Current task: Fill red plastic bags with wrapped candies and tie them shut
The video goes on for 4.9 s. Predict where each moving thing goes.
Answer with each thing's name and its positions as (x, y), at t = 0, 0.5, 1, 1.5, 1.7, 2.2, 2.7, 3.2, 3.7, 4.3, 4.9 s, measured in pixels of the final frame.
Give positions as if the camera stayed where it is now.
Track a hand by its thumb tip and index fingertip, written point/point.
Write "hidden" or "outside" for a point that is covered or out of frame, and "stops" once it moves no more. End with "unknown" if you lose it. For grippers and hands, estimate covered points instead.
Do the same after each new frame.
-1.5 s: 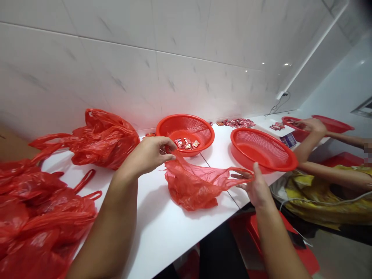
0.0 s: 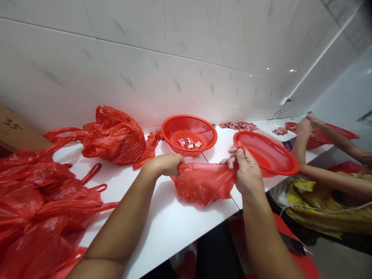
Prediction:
red plastic bag: (203, 183) (192, 187) (197, 190) (190, 211) (191, 210) (193, 215) (194, 207) (206, 201) (188, 211) (177, 195) (176, 197)
left hand: (178, 178)/(179, 176) (180, 166)/(184, 166) (181, 168)/(185, 168) (189, 171)/(191, 172) (187, 176)/(192, 178) (190, 193)/(201, 188) (190, 175)/(189, 180) (209, 199)/(213, 184) (183, 172)/(186, 179) (139, 187)/(127, 204) (172, 200)/(175, 199)
right hand: (238, 148)/(230, 152) (194, 184)/(201, 157) (207, 164)/(203, 168) (192, 166)/(185, 170) (187, 189)/(190, 185) (182, 190)/(189, 191) (202, 166)/(188, 191) (206, 191)/(204, 188) (187, 179)/(183, 183) (189, 176)/(193, 175) (202, 164)/(198, 169)

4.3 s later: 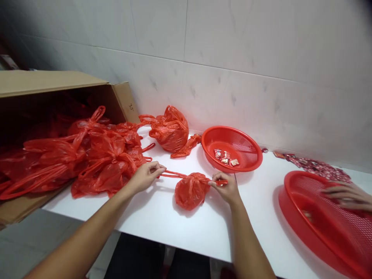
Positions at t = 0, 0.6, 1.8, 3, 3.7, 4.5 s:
red plastic bag: (188, 146) (188, 146) (188, 146) (203, 171) (202, 169) (208, 180)
left hand: (168, 167)/(157, 174) (186, 193)/(188, 194) (183, 161)/(184, 153) (190, 160)/(192, 166) (197, 175)/(202, 175) (201, 181)/(204, 181)
right hand: (208, 182)/(214, 184) (225, 178)/(220, 182) (212, 177)/(211, 177) (212, 184)/(212, 177) (217, 182)/(223, 185) (210, 187)/(217, 184)

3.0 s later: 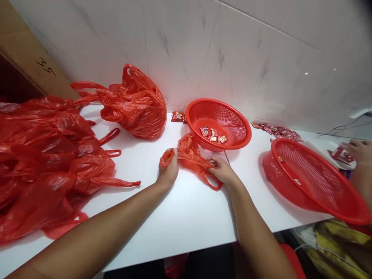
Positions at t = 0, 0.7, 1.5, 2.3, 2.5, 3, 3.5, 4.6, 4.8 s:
small red plastic colander: (218, 125) (218, 125) (218, 125) (222, 126) (231, 126) (221, 111) (222, 96) (199, 109) (251, 105)
red plastic bag: (191, 157) (189, 156) (198, 167) (193, 162) (192, 161) (186, 161) (184, 162) (187, 163) (188, 162)
batch of wrapped candies: (213, 136) (213, 136) (213, 136) (215, 138) (222, 139) (210, 132) (215, 132) (189, 164) (190, 165)
left hand: (174, 149)/(178, 155) (186, 165)/(192, 164) (193, 171)/(196, 170) unknown
right hand: (205, 171)/(203, 163) (211, 168)/(218, 169) (202, 174)/(210, 169) (233, 148)/(229, 148) (242, 151)/(239, 151) (229, 149)/(226, 147) (226, 154)/(232, 157) (226, 153)/(227, 147) (239, 149)/(239, 146)

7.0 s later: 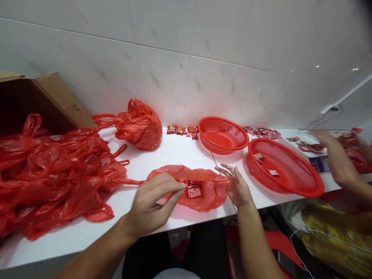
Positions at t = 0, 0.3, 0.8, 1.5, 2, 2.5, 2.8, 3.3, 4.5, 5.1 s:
red plastic bag: (192, 188) (189, 190) (189, 188) (175, 181) (180, 192) (177, 198) (170, 188) (175, 191) hidden hidden
red plastic bag: hidden hidden hidden hidden hidden hidden hidden hidden (149, 133) (134, 106)
left hand: (180, 191)/(188, 187) (153, 196)/(151, 182) (129, 166)/(133, 166) (176, 162)/(177, 162) (184, 186)/(190, 171) (180, 176)/(181, 184) (149, 169)/(149, 179) (170, 201)/(176, 185) (153, 134)/(146, 127) (141, 94)/(136, 83)
right hand: (234, 167)/(223, 166) (224, 191)/(215, 185) (256, 172)/(253, 176) (181, 149)/(180, 171) (186, 180)/(185, 178) (186, 179)/(186, 181) (202, 179)/(204, 187) (177, 190)/(175, 197) (199, 161)/(199, 169) (198, 164)/(200, 170)

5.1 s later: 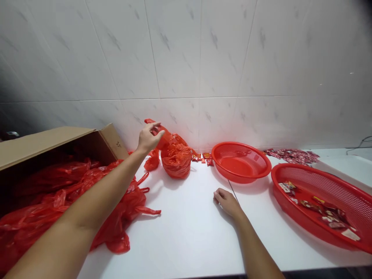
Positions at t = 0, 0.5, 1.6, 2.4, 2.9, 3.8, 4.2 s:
large red plastic colander: (324, 205) (324, 205) (324, 205) (324, 205) (324, 205) (324, 205) (339, 201)
red plastic bag: (158, 141) (190, 175) (207, 195) (228, 214) (227, 208) (219, 215) (227, 212)
left hand: (163, 132)/(161, 124) (191, 173)/(180, 168) (182, 188)/(181, 179) (227, 222)/(216, 219) (226, 233)/(219, 203) (207, 232)/(208, 193) (219, 220)/(222, 206)
right hand: (215, 193)/(218, 201) (221, 187)/(216, 182) (235, 184)/(237, 180) (241, 188)/(239, 183) (248, 190)/(247, 185) (248, 243)/(243, 224) (371, 225)/(362, 233)

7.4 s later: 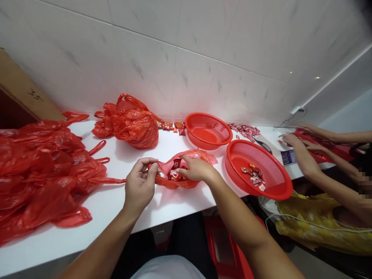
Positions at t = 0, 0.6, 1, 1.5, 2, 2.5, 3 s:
red plastic bag: (181, 170) (179, 169) (184, 176) (181, 178) (177, 178) (184, 193) (180, 204)
handful of wrapped candies: (177, 170) (175, 165) (176, 172) (177, 182) (177, 181) hidden hidden
left hand: (157, 164)/(156, 162) (143, 157)/(139, 151) (144, 154)/(138, 144) (150, 157)/(146, 146) (179, 160)/(180, 160) (197, 163)/(196, 165) (203, 192)/(200, 199)
right hand: (179, 169)/(182, 160) (208, 158)/(208, 160) (230, 154)/(220, 156) (207, 185)/(205, 165) (176, 156)/(181, 160) (170, 183)/(181, 181) (179, 184)/(177, 176)

